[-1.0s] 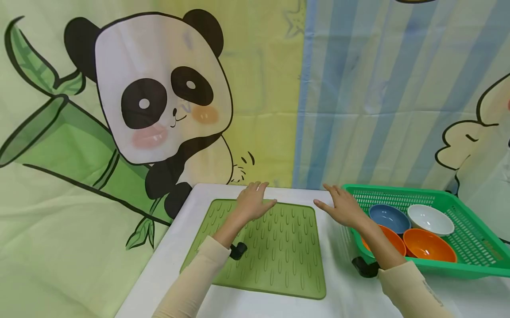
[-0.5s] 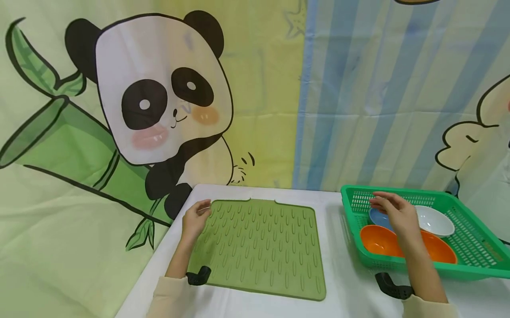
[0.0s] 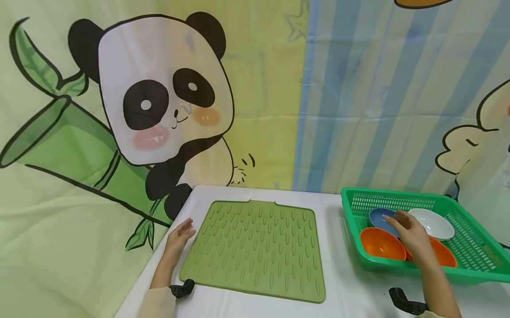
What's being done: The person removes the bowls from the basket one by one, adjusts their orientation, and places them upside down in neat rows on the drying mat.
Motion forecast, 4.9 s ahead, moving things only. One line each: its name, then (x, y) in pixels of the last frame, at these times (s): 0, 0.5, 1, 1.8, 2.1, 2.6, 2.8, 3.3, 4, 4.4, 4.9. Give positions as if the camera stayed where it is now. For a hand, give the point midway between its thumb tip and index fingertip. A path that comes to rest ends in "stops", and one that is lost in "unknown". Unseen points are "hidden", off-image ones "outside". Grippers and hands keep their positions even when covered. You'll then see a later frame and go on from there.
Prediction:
orange bowl: (382, 245) (382, 245) (378, 244) (377, 243) (377, 239) (364, 214) (348, 212) (319, 223) (313, 225) (306, 227) (301, 229)
left hand: (189, 225) (193, 232) (194, 232) (195, 232) (195, 232) (195, 232) (195, 232) (195, 233) (205, 225) (262, 226) (291, 237)
right hand: (393, 214) (380, 232) (375, 243) (368, 240) (371, 235) (367, 207) (356, 206) (326, 217) (320, 220) (312, 221) (308, 224)

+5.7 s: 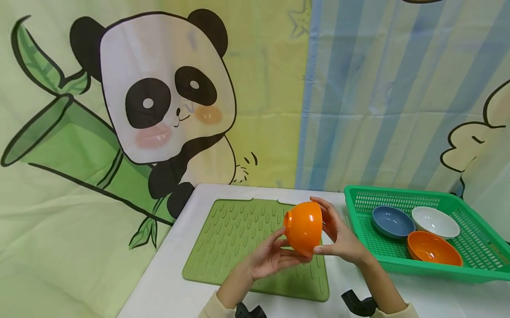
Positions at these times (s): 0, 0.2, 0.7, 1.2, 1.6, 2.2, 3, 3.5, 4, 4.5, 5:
orange bowl: (304, 228) (303, 230) (295, 245) (294, 248) (295, 248) (295, 238) (275, 229) (253, 220) (248, 226) stops
left hand: (294, 237) (287, 234) (279, 242) (280, 243) (280, 243) (283, 234) (267, 230) (247, 221) (241, 224) stops
right hand: (310, 223) (313, 223) (303, 235) (297, 242) (296, 241) (299, 233) (276, 226) (255, 218) (249, 221) stops

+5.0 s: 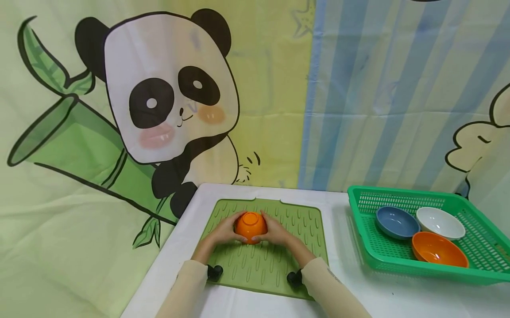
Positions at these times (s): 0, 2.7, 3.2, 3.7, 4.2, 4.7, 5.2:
orange bowl: (440, 251) (434, 248) (416, 234) (395, 219) (372, 202) (335, 210) (327, 215)
right hand: (254, 224) (425, 248) unknown

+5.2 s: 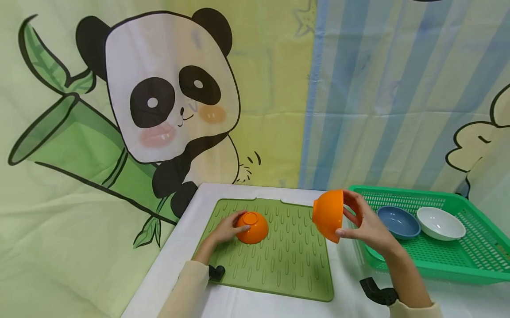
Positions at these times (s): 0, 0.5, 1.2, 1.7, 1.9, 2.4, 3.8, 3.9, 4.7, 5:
orange bowl: (329, 215) (325, 217) (316, 222) (315, 221) (315, 222) (309, 232) (305, 241) (305, 239) (304, 236) (299, 225)
left hand: (246, 220) (258, 209) (308, 234) (310, 234) (309, 233) (292, 233) (285, 228) (285, 222) (294, 235) (292, 226)
right hand: (337, 210) (331, 213) (322, 216) (321, 217) (322, 218) (325, 219) (309, 236) (309, 234) (308, 233) (303, 225)

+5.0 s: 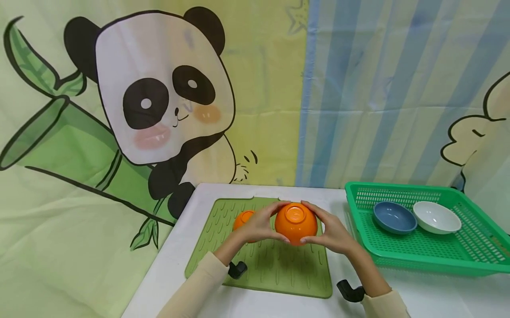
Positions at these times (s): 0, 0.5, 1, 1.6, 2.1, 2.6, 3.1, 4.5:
orange bowl: (296, 223) (293, 229) (296, 234) (297, 233) (292, 231) stops
right hand: (300, 223) (297, 225) (299, 229) (303, 224) (352, 169) (379, 177) (386, 191) (385, 215)

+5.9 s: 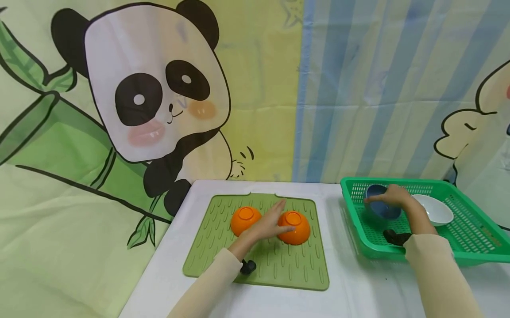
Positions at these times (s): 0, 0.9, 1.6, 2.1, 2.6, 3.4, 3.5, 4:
blue bowl: (382, 202) (315, 204) (301, 233) (301, 229) (298, 235) (297, 251) (297, 251) (300, 240)
left hand: (290, 213) (304, 232) (299, 239) (291, 233) (280, 233) (281, 246) (281, 246) (279, 229)
right hand: (376, 198) (322, 197) (306, 225) (306, 224) (309, 227) (297, 245) (297, 245) (301, 235)

